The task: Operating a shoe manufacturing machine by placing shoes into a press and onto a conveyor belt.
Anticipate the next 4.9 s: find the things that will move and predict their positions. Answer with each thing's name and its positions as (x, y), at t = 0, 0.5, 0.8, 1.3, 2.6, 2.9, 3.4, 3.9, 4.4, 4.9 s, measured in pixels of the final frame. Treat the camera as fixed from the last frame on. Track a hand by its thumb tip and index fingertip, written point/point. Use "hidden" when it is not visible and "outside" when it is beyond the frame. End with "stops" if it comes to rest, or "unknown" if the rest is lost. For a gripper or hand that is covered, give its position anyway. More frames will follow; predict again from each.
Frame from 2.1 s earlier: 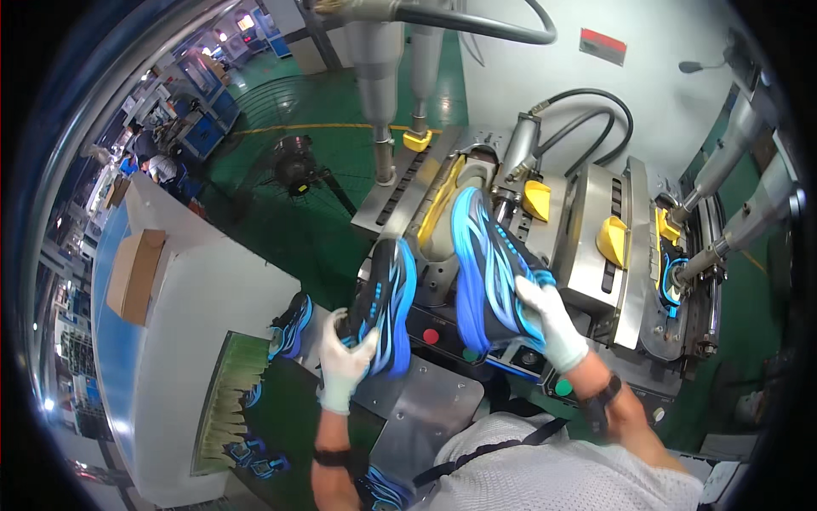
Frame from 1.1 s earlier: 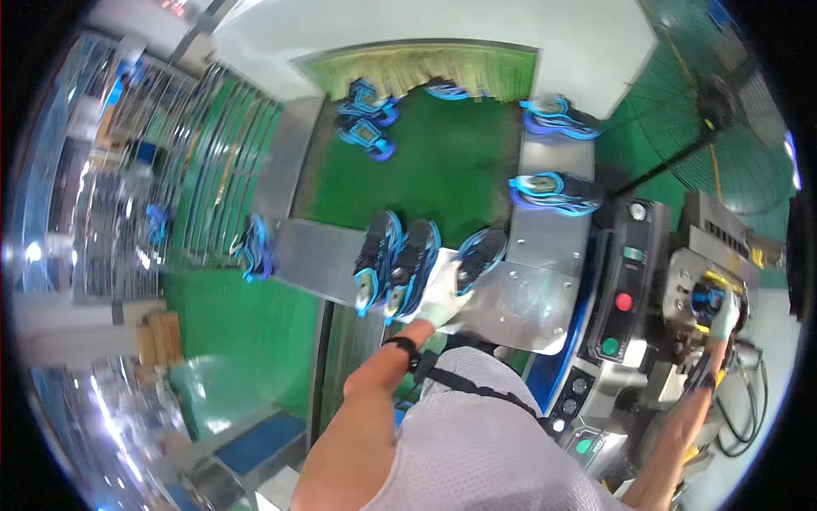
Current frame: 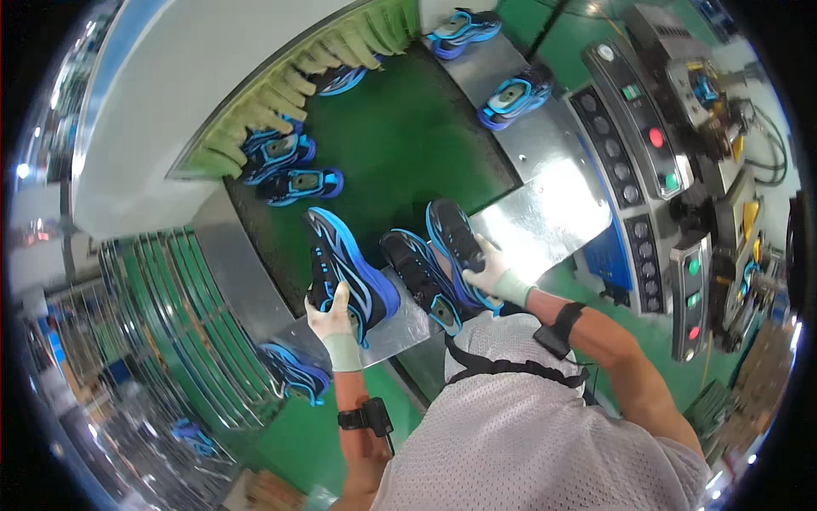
black and blue sneaker: (458, 250) (599, 312) (624, 424) outside hidden hidden outside stops
black and blue sneaker: (748, 275) (748, 275) (748, 275) (748, 275) (748, 275) (748, 275) (748, 275) (748, 275) (724, 256) (704, 271)
black and blue sneaker: (347, 272) (540, 255) (613, 360) (619, 466) hidden hidden (621, 485) stops
black and blue sneaker: (301, 185) hidden hidden hidden (300, 191) (321, 187) (652, 223) (695, 370) (691, 381) (736, 287)
left hand: (343, 284)/(318, 284) (545, 282)/(543, 244) (609, 380)/(627, 355) (622, 471)/(635, 473) (307, 186)/(283, 181) (316, 184)/(310, 182) (646, 260)/(653, 246) (735, 273)/(740, 251) (724, 251)/(724, 239) (690, 256)/(682, 225)
right hand: (468, 272)/(481, 234) (591, 324)/(598, 303) (607, 430)/(608, 421) (563, 504)/outside (593, 342)/(597, 340) (546, 274)/(554, 254) (612, 266)/(624, 241) (673, 394)/(673, 368) (672, 399)/(667, 386) (738, 289)/(734, 288)

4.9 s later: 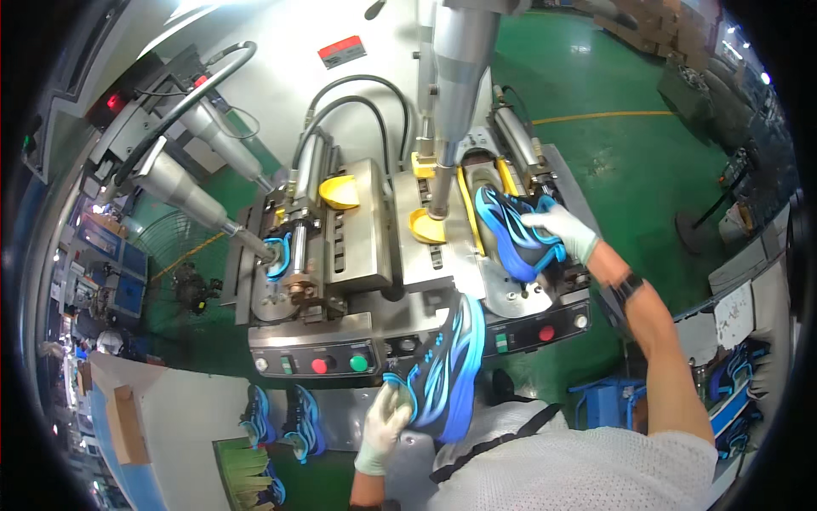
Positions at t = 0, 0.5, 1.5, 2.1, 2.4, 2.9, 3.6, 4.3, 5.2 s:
black and blue sneaker: (277, 253) (277, 253) (277, 253) (277, 253) (277, 253) (277, 253) (304, 264) (289, 412) (374, 478)
black and blue sneaker: (443, 370) (387, 426) (387, 433) stops
black and blue sneaker: (517, 233) (513, 208) (507, 198) stops
black and blue sneaker: (274, 485) (274, 485) (277, 484) (319, 496) (342, 498) (386, 392) (446, 313) (288, 273) (283, 280)
left hand: (408, 409)/(396, 381) (414, 445)/(388, 442) (276, 476)/(261, 475) (328, 498)/(310, 498) (353, 509)/(336, 498) (274, 347)/(261, 327) (288, 267)/(283, 274) (294, 443)/(297, 439) (409, 476)/(394, 489)
right hand: (524, 219)/(528, 213) (499, 198)/(505, 194) (597, 383)/(598, 352) (456, 448)/(459, 416) (379, 498)/(343, 472) (429, 407)/(423, 393) (483, 354)/(476, 330) (299, 256)/(304, 259) (340, 355)/(322, 322)

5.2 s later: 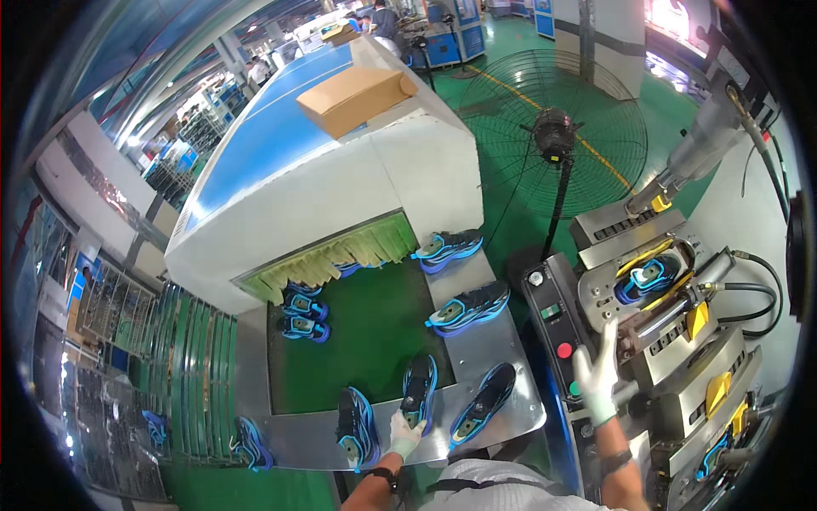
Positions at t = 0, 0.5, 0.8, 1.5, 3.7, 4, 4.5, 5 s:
black and blue sneaker: (417, 392) (424, 391) (428, 394) outside hidden hidden hidden hidden
black and blue sneaker: (484, 404) (486, 403) (485, 405) outside hidden hidden hidden hidden
black and blue sneaker: (715, 456) (715, 456) (715, 456) (715, 456) (715, 456) (715, 456) (715, 456) (695, 439)
black and blue sneaker: (304, 328) (304, 328) (304, 328) hidden (310, 340) (417, 367) outside outside
left hand: (425, 423)/(403, 409) (437, 428)/(419, 409) (428, 424)/(417, 403) outside (303, 336)/(299, 333) (424, 390)/(424, 379) (641, 460)/(665, 440) (684, 448)/(696, 414)
right hand: (580, 352)/(609, 324) (473, 420)/(506, 402) (485, 418)/(508, 407) outside (494, 434)/(504, 423) (427, 412)/(443, 389) outside outside

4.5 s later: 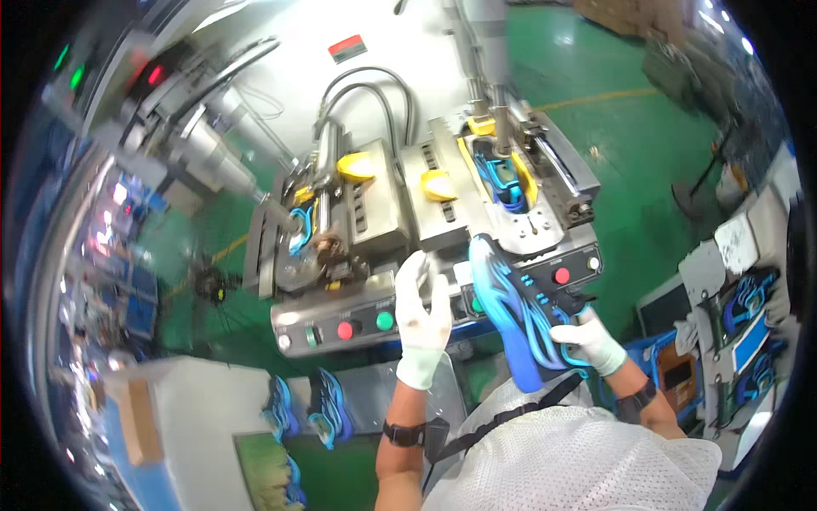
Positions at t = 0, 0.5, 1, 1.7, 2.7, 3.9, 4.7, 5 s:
black and blue sneaker: (498, 176) (490, 179) (492, 201) (416, 416) stops
black and blue sneaker: (301, 227) (301, 227) (301, 227) (301, 227) (301, 227) (301, 227) (324, 238) (322, 241)
black and blue sneaker: (526, 313) (624, 285) (584, 224) (502, 176) (494, 156) stops
black and blue sneaker: (295, 480) (295, 480) (295, 480) (295, 480) (295, 480) (363, 474) (477, 238) (481, 238)
left hand: (442, 280)/(424, 254) (502, 187)/(470, 178) (468, 221)/(465, 219) (426, 445)/(402, 446) (337, 475)/(321, 470) (365, 488)/(353, 480) (329, 249)/(304, 250) (323, 237)/(299, 238)
right hand: (552, 333)/(541, 300) (638, 321)/(636, 300) (603, 249)/(599, 228) (477, 167)/(490, 156) (510, 313)/(490, 283) (430, 409)/(431, 401) (501, 270)/(478, 264) (522, 265)/(501, 255)

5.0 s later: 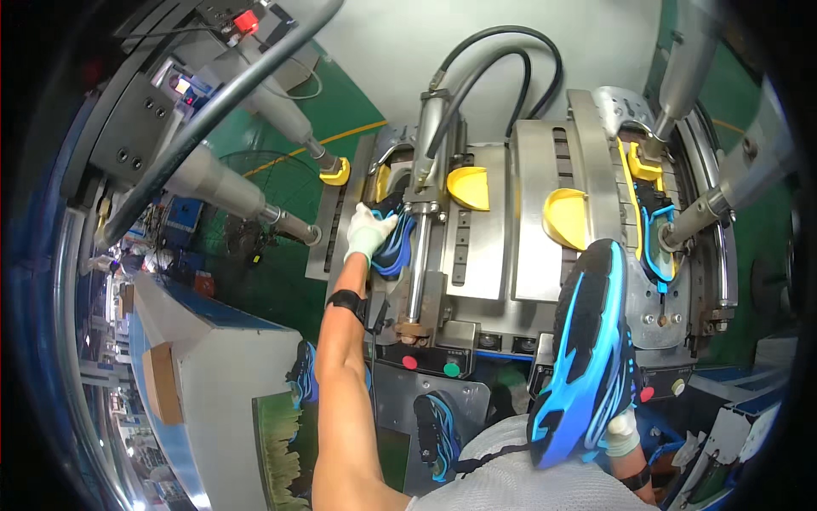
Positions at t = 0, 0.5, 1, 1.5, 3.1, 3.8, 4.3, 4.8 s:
black and blue sneaker: (437, 434) (437, 434) (437, 434) (437, 434) (505, 465) hidden outside hidden
black and blue sneaker: (392, 233) (332, 369) (392, 464) (397, 450) (465, 448) (714, 485) (713, 482) hidden
black and blue sneaker: (587, 355) (441, 337) (405, 225) (429, 209) (361, 232) stops
left hand: (395, 221)/(365, 212) (344, 381)/(317, 368) (405, 471)/(390, 471) (432, 461)/(408, 471) (466, 471)/(458, 462) (694, 500)/(710, 481) (691, 499)/(717, 474) (416, 447)/(417, 447)
right hand: (606, 416)/(595, 369) (486, 351)/(479, 334) (405, 208)/(406, 207) (407, 197)/(417, 199) (510, 473)/(534, 448) unknown

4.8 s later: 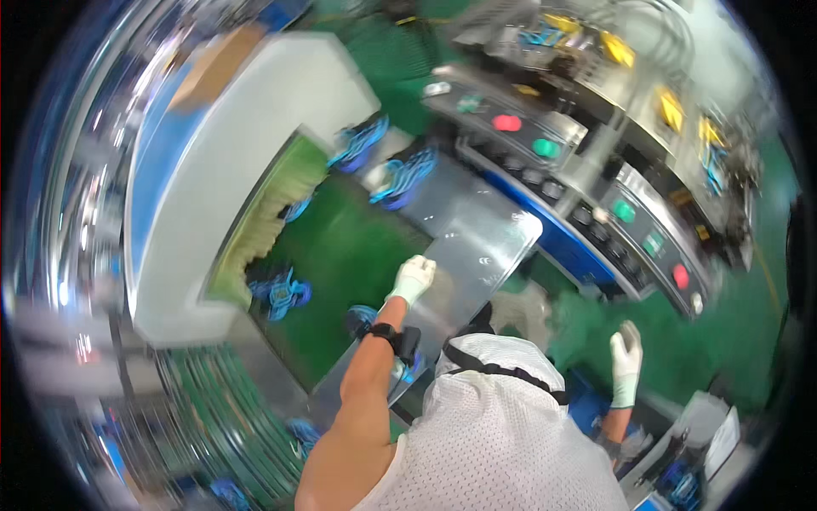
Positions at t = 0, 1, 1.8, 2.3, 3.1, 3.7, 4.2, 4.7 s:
black and blue sneaker: (714, 176) (714, 176) (714, 176) (682, 168) (565, 241) (449, 238) (460, 240) (460, 240)
black and blue sneaker: (283, 294) (305, 295) (678, 267) (716, 322) (704, 168) (658, 147) (625, 127) (625, 127)
left hand: (432, 262)/(428, 267) (310, 286)/(311, 288) (640, 169)/(643, 139) (675, 181)/(668, 147) (514, 254)/(504, 231) (474, 272)/(446, 259) (342, 257)/(338, 246) (293, 209)/(297, 205)
right hand: (616, 337)/(626, 322) (432, 279)/(435, 253) (651, 305)/(647, 300) (677, 367)/(680, 357) (680, 178)/(692, 186) (663, 173)/(678, 162) (616, 264)/(627, 231) (618, 377)/(636, 370)

